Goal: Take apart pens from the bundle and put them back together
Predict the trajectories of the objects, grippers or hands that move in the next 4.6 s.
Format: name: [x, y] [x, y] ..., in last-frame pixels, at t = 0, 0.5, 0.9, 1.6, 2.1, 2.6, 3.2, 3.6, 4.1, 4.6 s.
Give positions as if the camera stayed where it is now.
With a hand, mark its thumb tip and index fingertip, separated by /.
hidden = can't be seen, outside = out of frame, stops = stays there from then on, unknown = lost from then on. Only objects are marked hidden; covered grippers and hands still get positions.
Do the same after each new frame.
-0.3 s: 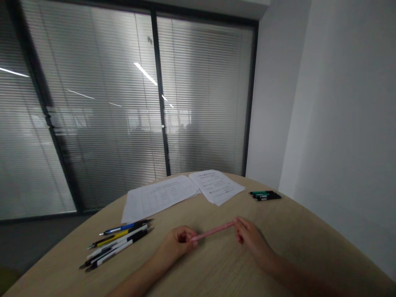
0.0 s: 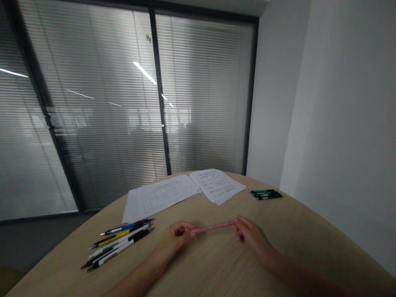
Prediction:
left hand: [198, 232]/[194, 233] [195, 226]/[194, 231] [193, 226]/[192, 232] [191, 227]/[189, 228] [196, 230]/[193, 231] [190, 224]/[187, 228] [195, 227]/[193, 232] [192, 221]/[189, 236] [190, 222]/[184, 241] [194, 224]/[193, 236]
right hand: [235, 219]/[237, 233] [236, 217]/[237, 232] [238, 221]/[238, 236] [236, 224]/[239, 236] [234, 217]/[237, 232] [232, 224]/[234, 235] [236, 218]/[237, 232] [234, 221]/[236, 235] [234, 223]/[235, 234] [235, 218]/[232, 223]

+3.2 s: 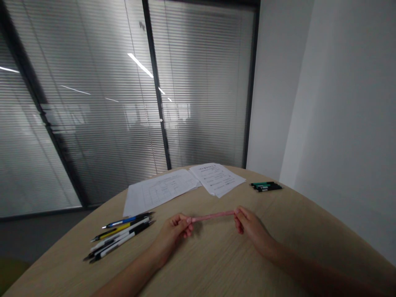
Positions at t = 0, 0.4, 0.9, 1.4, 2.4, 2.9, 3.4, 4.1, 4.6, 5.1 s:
pink pen barrel: [214, 216] [210, 217] [210, 218] [214, 216] [219, 220] [218, 220] [223, 223] [219, 248] [216, 253] [214, 220]
left hand: [194, 219]/[192, 224] [191, 214]/[188, 228] [189, 214]/[184, 233] [193, 217]/[192, 228] [199, 230]/[200, 233] [199, 230]/[200, 236] [207, 250]/[205, 251] [208, 251]/[212, 238] [210, 256]/[211, 255] [195, 226]/[200, 226]
right hand: [235, 210]/[236, 224] [233, 213]/[235, 226] [233, 215]/[234, 226] [234, 210]/[231, 214] [238, 208]/[236, 208] [236, 206]/[232, 207] [230, 213]/[228, 213] [223, 253]/[216, 259] [223, 256]/[223, 266] [234, 207]/[238, 221]

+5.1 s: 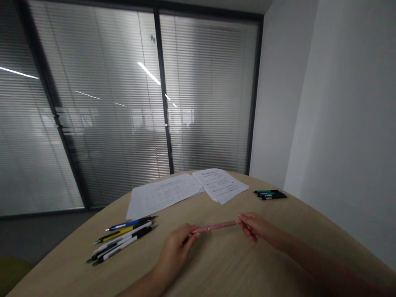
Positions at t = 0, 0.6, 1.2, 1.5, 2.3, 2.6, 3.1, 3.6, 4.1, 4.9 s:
pink pen barrel: [217, 227] [220, 232] [220, 226] [220, 226] [219, 226] [220, 227] [219, 227] [213, 224] [214, 226] [209, 221]
left hand: [198, 233]/[202, 233] [203, 241]/[203, 252] [204, 234]/[205, 233] [204, 233]/[200, 237] [203, 231]/[200, 243] [201, 228]/[201, 249] [200, 227]/[199, 241] [193, 220]/[194, 235] [194, 221]/[194, 236] [191, 218]/[192, 231]

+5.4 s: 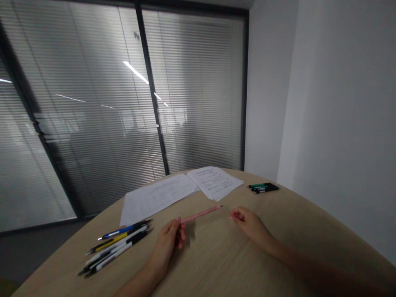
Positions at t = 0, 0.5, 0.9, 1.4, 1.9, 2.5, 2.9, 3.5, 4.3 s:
right hand: [234, 217]/[232, 218] [236, 220]/[230, 219] [233, 216]/[227, 209] [234, 221]/[228, 218] [233, 217]/[226, 216] [237, 217]/[228, 215] [238, 218]/[228, 212] [230, 216]/[226, 217] [234, 210]/[230, 212]

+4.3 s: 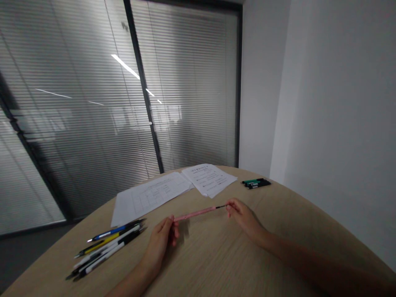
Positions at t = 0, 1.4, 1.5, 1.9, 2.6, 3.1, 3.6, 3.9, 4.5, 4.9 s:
pink pen barrel: [194, 214] [201, 217] [203, 217] [199, 241] [190, 230] [175, 215] [189, 239] [189, 244] [186, 237] [186, 236]
thin ink refill: [221, 206] [224, 209] [224, 209] [221, 216] [214, 223] [214, 204] [207, 225] [207, 225] [203, 218] [202, 219]
left hand: [176, 215]/[179, 227] [183, 219]/[183, 232] [187, 221]/[184, 234] [194, 231]/[189, 240] [183, 234]/[191, 232] [173, 220]/[176, 219] [186, 236]/[190, 234] [188, 234]/[190, 237] [184, 231]/[189, 234] [183, 233]/[189, 232]
right hand: [228, 206]/[225, 208] [227, 209]/[223, 210] [227, 210]/[223, 211] [225, 214]/[223, 217] [225, 223]/[222, 225] [229, 205]/[229, 209] [224, 217]/[223, 219] [224, 217]/[222, 220] [232, 204]/[229, 206] [233, 212]/[230, 213]

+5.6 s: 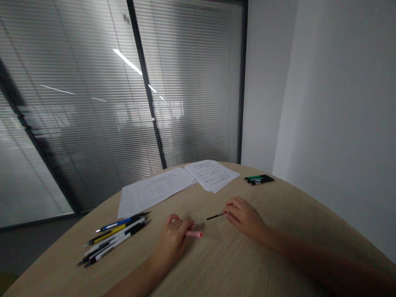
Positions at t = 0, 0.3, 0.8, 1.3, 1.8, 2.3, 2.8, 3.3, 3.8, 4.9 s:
pink pen barrel: [191, 233] [191, 231] [193, 229] [195, 226] [189, 206] [202, 262] [225, 199] [220, 219] [215, 226] [214, 224]
thin ink refill: [210, 218] [212, 215] [218, 204] stops
left hand: [187, 229]/[195, 229] [189, 227]/[196, 224] [193, 227]/[193, 230] [191, 232]/[195, 220] [190, 212]/[187, 212] [217, 241]/[209, 247] [192, 215]/[195, 218] [192, 216]/[192, 212] [186, 212]/[193, 217] [206, 237]/[207, 231]
right hand: [227, 214]/[222, 214] [229, 208]/[226, 211] [234, 204]/[233, 211] [235, 203]/[229, 201] [234, 204]/[227, 199] [220, 237]/[218, 235] [224, 215]/[223, 220] [225, 219]/[222, 216] [223, 220]/[223, 219] [220, 221]/[224, 222]

